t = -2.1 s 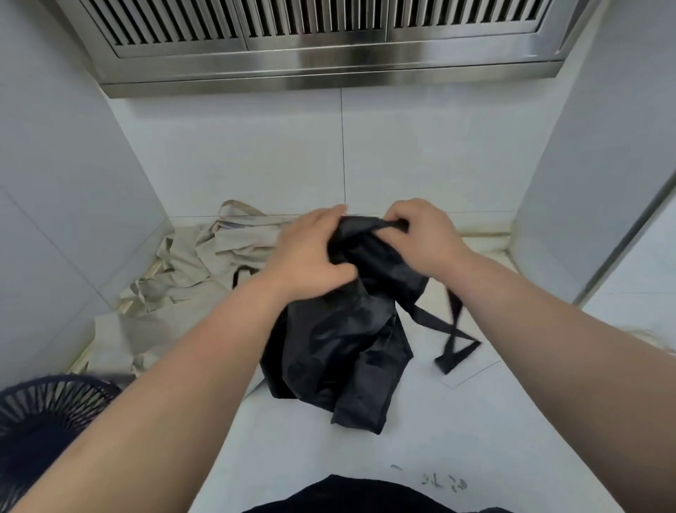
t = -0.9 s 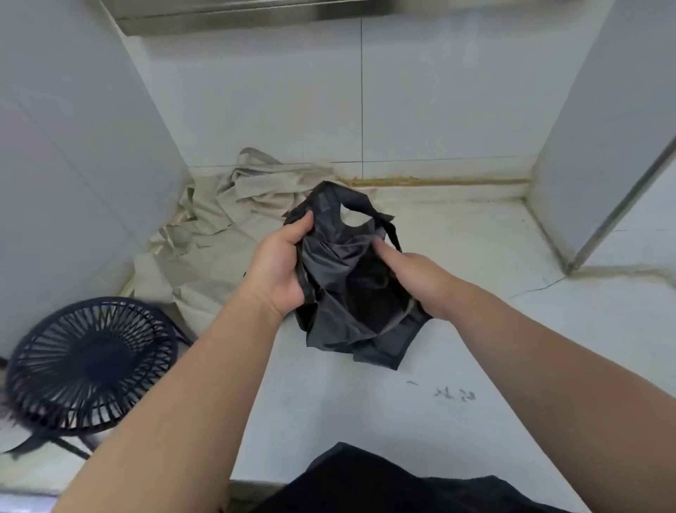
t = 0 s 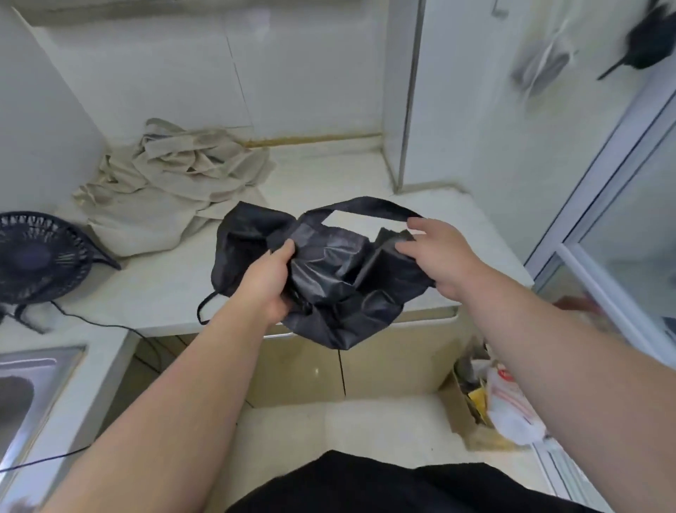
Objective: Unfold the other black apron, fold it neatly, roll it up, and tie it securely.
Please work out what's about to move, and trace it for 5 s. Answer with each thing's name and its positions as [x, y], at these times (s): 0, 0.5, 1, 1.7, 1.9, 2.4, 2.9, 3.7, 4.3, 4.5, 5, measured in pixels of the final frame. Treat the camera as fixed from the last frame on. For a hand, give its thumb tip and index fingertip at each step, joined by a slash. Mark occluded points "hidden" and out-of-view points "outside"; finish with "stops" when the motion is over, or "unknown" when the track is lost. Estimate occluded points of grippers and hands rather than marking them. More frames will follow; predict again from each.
black apron: [327, 273] [358, 372] outside [350, 460] [359, 377] [348, 247] [306, 196] [310, 229] [301, 227] stops
left hand: [294, 239]/[305, 242] [360, 370]/[367, 378] [292, 461]/[302, 469] [251, 299]/[259, 297] [258, 241]/[255, 242] [263, 147]/[278, 128] [249, 97]/[260, 80] [257, 212]/[256, 208] [239, 215]/[243, 209] [236, 215]/[242, 213] [272, 217]/[269, 202]
right hand: [391, 241]/[397, 222] [441, 379]/[453, 357] [425, 494]/[440, 453] [467, 308]/[478, 319] [465, 247]/[466, 241] [406, 140]/[406, 136] [342, 79]/[336, 82] [286, 216]/[295, 213] [267, 206]/[270, 207] [275, 204]/[282, 204] [317, 188]/[320, 188]

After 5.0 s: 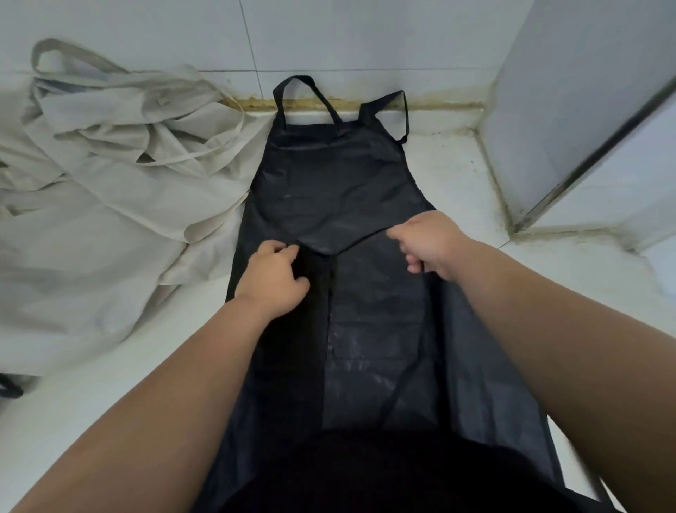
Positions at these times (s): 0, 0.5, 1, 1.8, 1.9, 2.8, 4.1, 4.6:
black apron: [354, 301] [353, 307] [353, 315] [370, 310] [363, 308] [363, 341] [345, 366] [358, 371]
left hand: [300, 274]/[293, 237] [221, 241]/[248, 235] [250, 278]/[255, 251] [339, 316]/[336, 295] [347, 329]/[331, 284] [352, 335]/[345, 310] [387, 415]/[373, 357] [465, 510]/[453, 432]
right hand: [387, 234]/[395, 238] [337, 244]/[336, 253] [251, 291]/[245, 227] [418, 256]/[418, 225] [457, 275]/[462, 246] [395, 270]/[382, 280] [505, 481]/[495, 481] [503, 481]/[490, 468]

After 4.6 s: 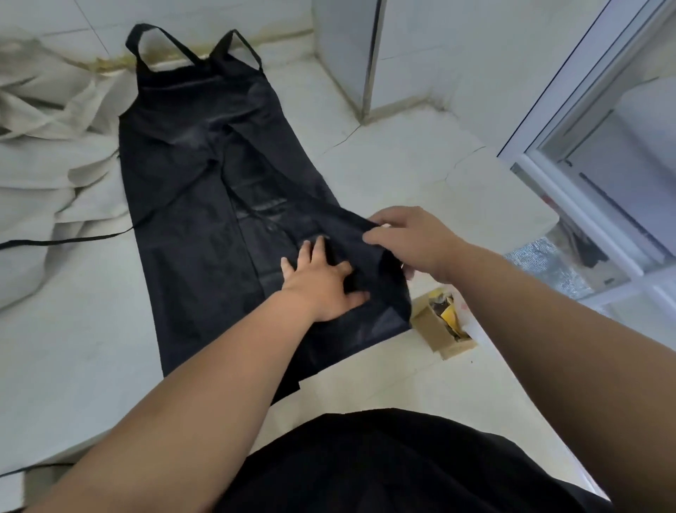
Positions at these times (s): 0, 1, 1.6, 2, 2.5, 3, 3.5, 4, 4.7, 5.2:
black apron: [254, 217] [239, 230] [234, 229] [236, 231] [240, 226] [239, 224] [246, 210] [245, 206] [237, 196] [242, 202]
left hand: [367, 294]/[352, 259] [159, 318]/[144, 297] [211, 316]/[163, 286] [195, 307]/[160, 294] [216, 326]/[189, 293] [235, 311]/[209, 289] [216, 235]/[201, 229] [208, 175]/[201, 174] [195, 133]/[206, 128] [228, 166]/[215, 153]
right hand: [362, 233]/[357, 235] [250, 311]/[287, 311] [254, 338]/[283, 319] [278, 318]/[291, 316] [287, 309]/[287, 290] [268, 296]/[280, 294] [255, 195]/[254, 178] [224, 158]/[223, 130] [216, 162]/[210, 145] [232, 136]/[224, 136]

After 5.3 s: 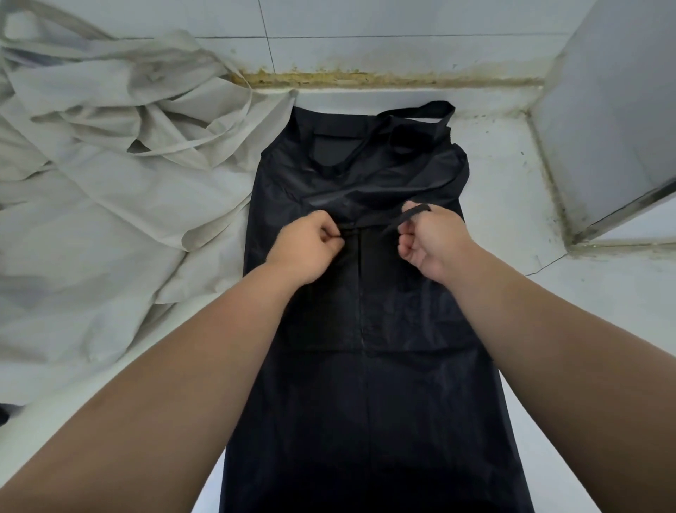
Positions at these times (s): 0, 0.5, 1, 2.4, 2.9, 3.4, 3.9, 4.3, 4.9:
black apron: [361, 312] [363, 311] [360, 312] [364, 364] [362, 360] [362, 355] [369, 341] [381, 300] [381, 342]
left hand: [340, 237]/[338, 233] [236, 204]/[240, 197] [237, 224]/[250, 209] [367, 415]/[334, 385] [358, 400]/[351, 393] [332, 388]/[346, 373] [349, 385]/[316, 320] [364, 317]/[331, 263] [301, 420]/[287, 367]
right hand: [406, 210]/[402, 209] [470, 205]/[520, 198] [404, 245]/[422, 212] [365, 389]/[390, 409] [375, 382]/[389, 403] [382, 385]/[374, 364] [391, 364]/[412, 316] [401, 297]/[429, 253] [483, 411]/[489, 369]

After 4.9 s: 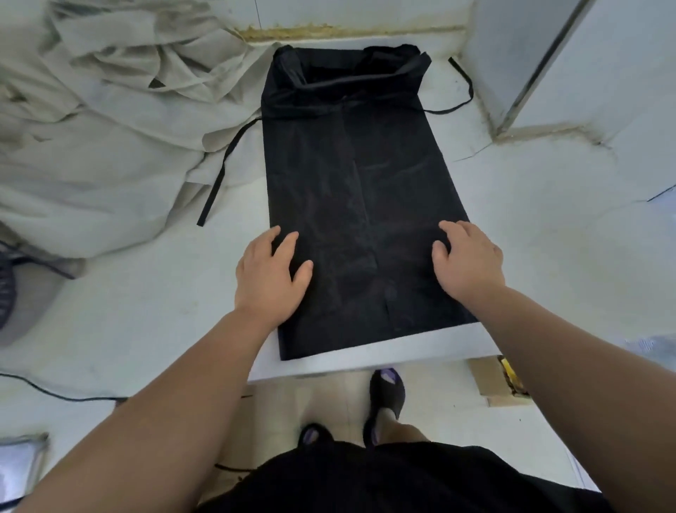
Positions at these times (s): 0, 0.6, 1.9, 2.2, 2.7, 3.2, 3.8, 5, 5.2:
black apron: [361, 196] [372, 215] [363, 204] [361, 203] [360, 201] [362, 199] [358, 184] [359, 175] [360, 174]
left hand: [307, 258]/[293, 228] [358, 381]/[333, 314] [292, 301]/[292, 310] [290, 291]/[287, 309] [310, 306]/[324, 290] [343, 332]/[342, 290] [291, 267]/[293, 274] [341, 294]/[327, 253] [326, 281]/[326, 253]
right hand: [439, 237]/[442, 216] [430, 341]/[437, 283] [436, 290]/[454, 303] [434, 289]/[453, 299] [409, 322]/[406, 290] [411, 302]/[406, 293] [428, 260]/[435, 265] [409, 270]/[404, 247] [409, 274]/[405, 251]

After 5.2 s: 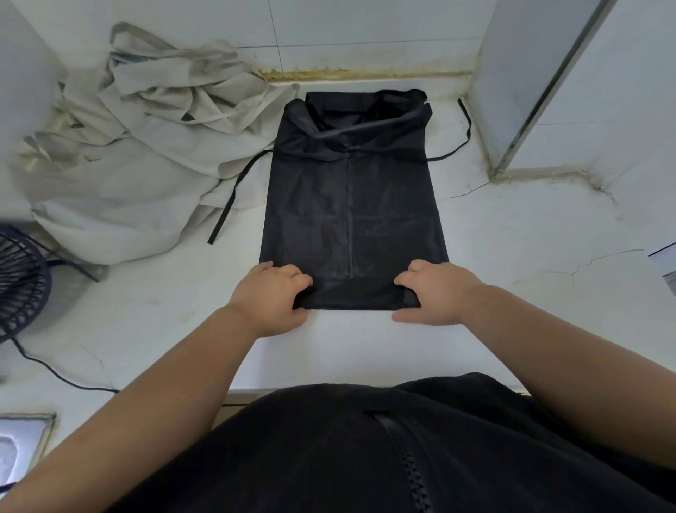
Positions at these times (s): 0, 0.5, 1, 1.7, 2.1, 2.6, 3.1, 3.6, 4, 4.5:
black apron: [351, 206] [351, 195] [350, 190] [349, 181] [349, 173] [350, 173] [349, 170] stops
left hand: [311, 302]/[316, 275] [289, 274]/[292, 279] [279, 254]/[266, 252] [289, 263]/[297, 247] [274, 233]/[276, 235] [275, 230]/[269, 219] [308, 254]/[300, 231] [288, 232]/[291, 233] [274, 222]/[265, 211] [310, 247]/[298, 218]
right hand: [388, 302]/[391, 280] [411, 272]/[402, 272] [423, 264]/[422, 240] [407, 251]/[415, 261] [428, 233]/[426, 237] [422, 231]/[408, 218] [398, 242]/[402, 232] [406, 235]/[422, 232] [420, 212]/[432, 206] [394, 225]/[396, 217]

